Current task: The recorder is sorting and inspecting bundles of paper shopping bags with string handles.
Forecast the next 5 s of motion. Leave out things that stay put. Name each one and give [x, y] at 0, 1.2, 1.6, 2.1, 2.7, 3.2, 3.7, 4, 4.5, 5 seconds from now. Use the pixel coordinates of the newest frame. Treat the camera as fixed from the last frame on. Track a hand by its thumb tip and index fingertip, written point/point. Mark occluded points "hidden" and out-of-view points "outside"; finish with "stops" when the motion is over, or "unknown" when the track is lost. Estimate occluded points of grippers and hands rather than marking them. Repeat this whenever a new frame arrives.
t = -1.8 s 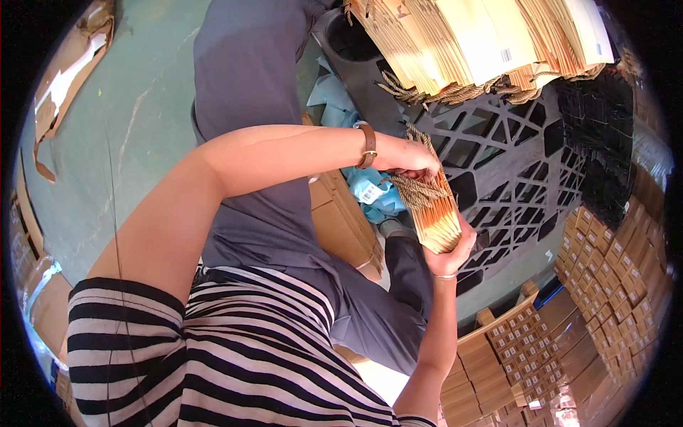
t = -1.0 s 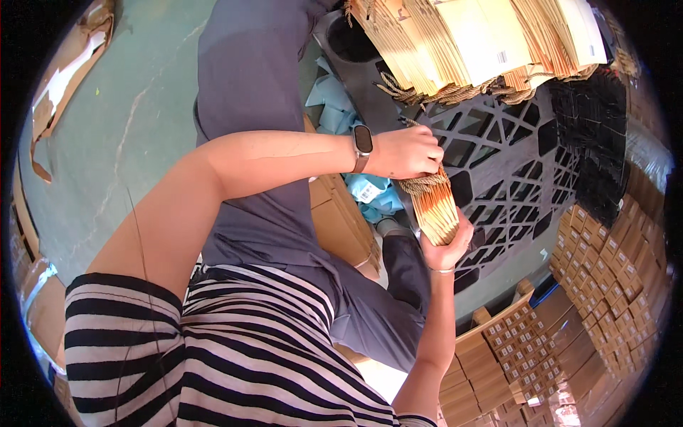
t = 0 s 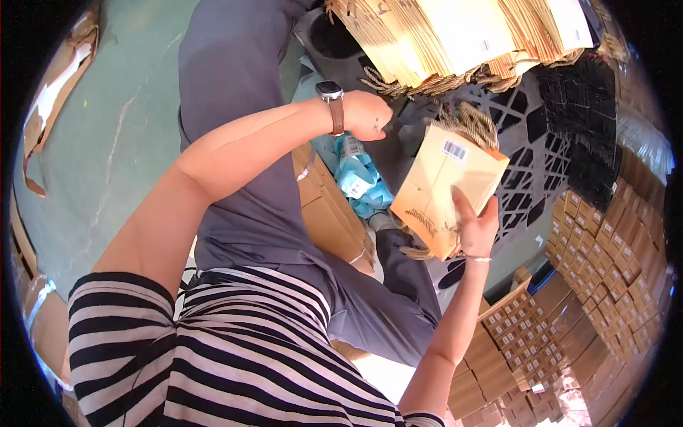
small bundle of orange paper bags: [449, 188] [393, 170] [406, 161] [444, 177] [545, 192] [551, 169] [560, 146] [567, 155] stops
thick tied bundle of orange paper bags: [555, 21] [555, 21] [555, 21] [555, 21] [555, 21] [555, 21] [555, 21] [555, 21] [576, 7] outside
left hand: [378, 136]/[372, 122] [405, 167]/[392, 135] [413, 146]/[403, 131] [421, 151]/[417, 140] [375, 130]/[397, 106] [366, 130]/[388, 103] [361, 129]/[384, 102] [362, 129]/[383, 102] [389, 134]/[409, 111] [395, 134]/[411, 109]
right hand: [452, 195]/[471, 195] [438, 167]/[462, 161] [431, 189]/[437, 181] [446, 200]/[437, 184] [544, 207]/[537, 199] [535, 174]/[544, 187] [542, 158]/[556, 160] [554, 157]/[560, 160] [563, 31]/[542, 31] [559, 26]/[584, 38]

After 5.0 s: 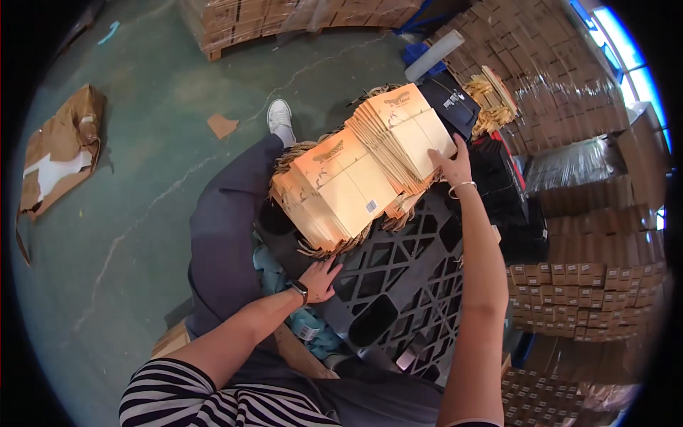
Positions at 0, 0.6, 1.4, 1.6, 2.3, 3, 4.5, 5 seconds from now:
thick tied bundle of orange paper bags: [406, 133] [389, 145] [362, 147] [360, 146] [314, 169] [390, 324] stops
left hand: [332, 285]/[340, 264] [368, 232]/[369, 231] [327, 182]/[342, 180] [328, 182]/[341, 181] [294, 191]/[333, 186] [377, 296]/[387, 280] [381, 328]/[380, 282] [384, 315]/[380, 276]
right hand: [433, 152]/[458, 144] [419, 176]/[440, 149] [372, 182]/[410, 147] [368, 187]/[409, 146] [301, 231]/[350, 185] [396, 335]/[386, 317] [385, 319]/[401, 308] [387, 311]/[422, 308]

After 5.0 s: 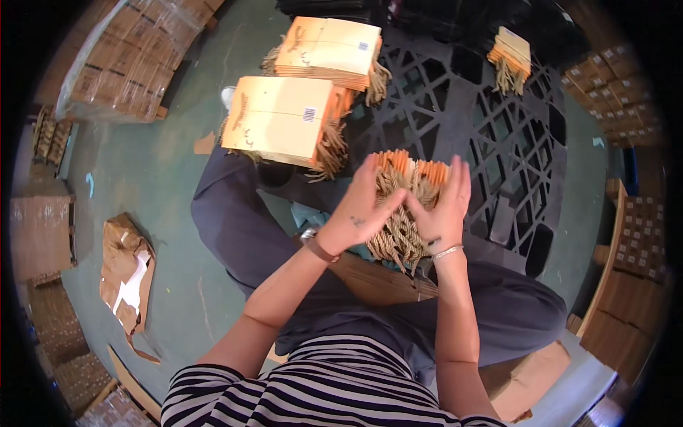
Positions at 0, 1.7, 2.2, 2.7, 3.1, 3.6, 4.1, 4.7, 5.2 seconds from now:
thick tied bundle of orange paper bags: [408, 203] [400, 206] [402, 207] [402, 207] [402, 207] [402, 207] [409, 222] [411, 218] [414, 214]
tied bundle of orange paper bags: [280, 117] [239, 114] [247, 98] [248, 101] [250, 102] [260, 107] [387, 114] [438, 110] [436, 109]
left hand: [401, 198]/[376, 157] [237, 88]/[218, 99] [248, 73]/[227, 82] [244, 81]/[225, 89] [247, 78]/[229, 86] [261, 84]/[243, 91] [415, 76]/[392, 74] [432, 95]/[435, 87] [290, 126]/[292, 121]
right hand: [416, 190]/[455, 164] [406, 194]/[424, 167] [411, 195]/[431, 169] unknown

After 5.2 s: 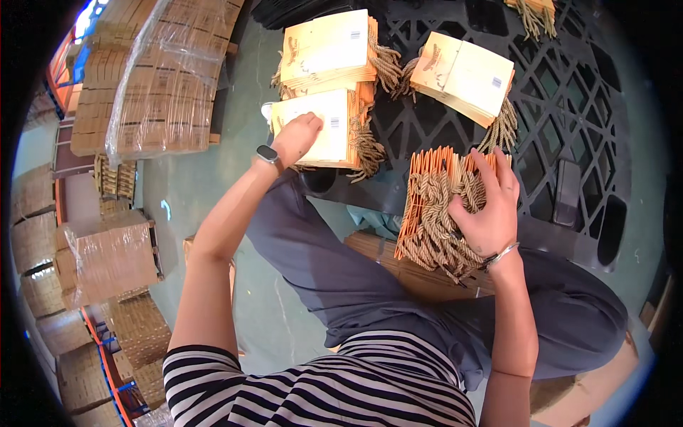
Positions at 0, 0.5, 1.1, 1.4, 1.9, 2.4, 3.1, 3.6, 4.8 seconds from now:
left hand: [317, 133]/[318, 128] [321, 130]/[320, 126] [293, 129]/[278, 138] [291, 127]/[274, 135] [294, 115]/[281, 124] [327, 132]/[322, 122] [397, 190]/[412, 167] [404, 203]/[406, 177] [409, 173]/[432, 179]
right hand: [464, 198]/[476, 153] [463, 198]/[478, 154] [460, 195]/[475, 154] [458, 196]/[474, 154] [460, 196]/[475, 155] [468, 187]/[491, 151] [490, 198]/[470, 180] [478, 201]/[470, 195] [463, 198]/[480, 176]

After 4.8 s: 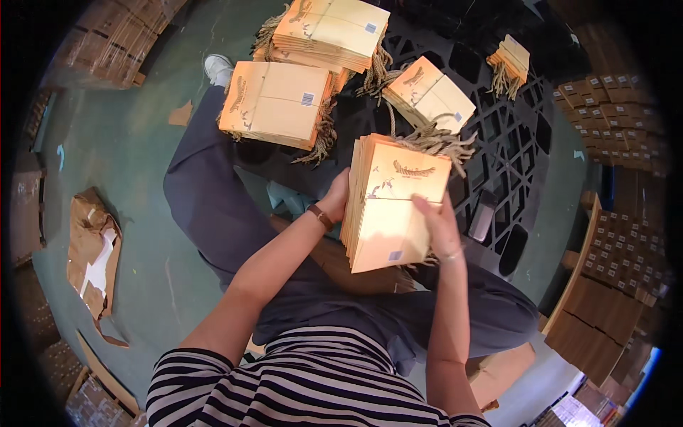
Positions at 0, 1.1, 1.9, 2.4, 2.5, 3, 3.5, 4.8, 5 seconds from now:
thick tied bundle of orange paper bags: [397, 203] [377, 189] [367, 206] [365, 207] [365, 209] [360, 214] [354, 204] [366, 194] [366, 194]
left hand: [355, 167]/[371, 178] [354, 169]/[354, 172] [348, 229]/[352, 224] [334, 226]/[342, 222] [328, 222]/[338, 219] [318, 223]/[332, 219] [315, 202]/[329, 205] [334, 175]/[347, 189] [329, 179]/[345, 189]
right hand: [418, 200]/[428, 186] [401, 232]/[414, 207] [399, 246]/[415, 213] [401, 268]/[409, 236] [403, 273]/[403, 242] [389, 270]/[395, 245] [380, 269]/[382, 248] [374, 280]/[375, 262] [391, 273]/[393, 263]

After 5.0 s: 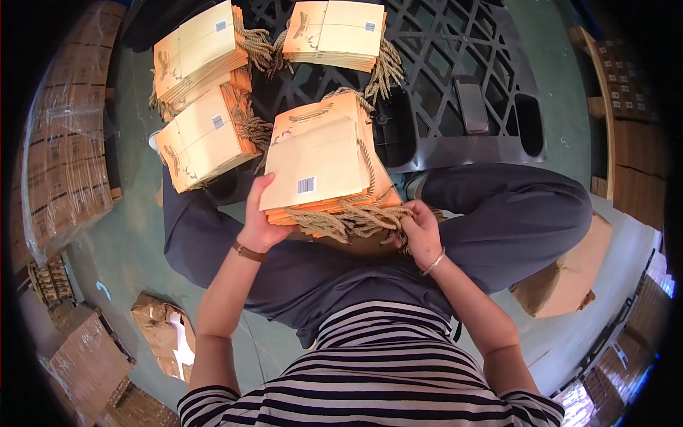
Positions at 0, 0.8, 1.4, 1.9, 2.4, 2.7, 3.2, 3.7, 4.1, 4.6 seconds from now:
thick tied bundle of orange paper bags: [322, 162] [318, 146] [317, 139] [319, 145] [316, 143] [318, 142] [317, 142] [315, 139] stops
left hand: [272, 175]/[302, 170] [282, 187]/[295, 174] [372, 197]/[382, 171] [378, 188]/[384, 170] [386, 188]/[390, 169] [392, 179]/[395, 164] [391, 186]/[388, 182] [383, 191]/[378, 187] [384, 192]/[383, 186] [388, 186]/[386, 181]
right hand: [400, 220]/[397, 208] [376, 186]/[374, 164] [378, 188]/[376, 179] [390, 184]/[386, 179] [394, 181]/[390, 175] [397, 185]/[397, 185] [392, 193]/[386, 201] [394, 188]/[392, 190] [393, 191]/[390, 196] [396, 182]/[392, 185]

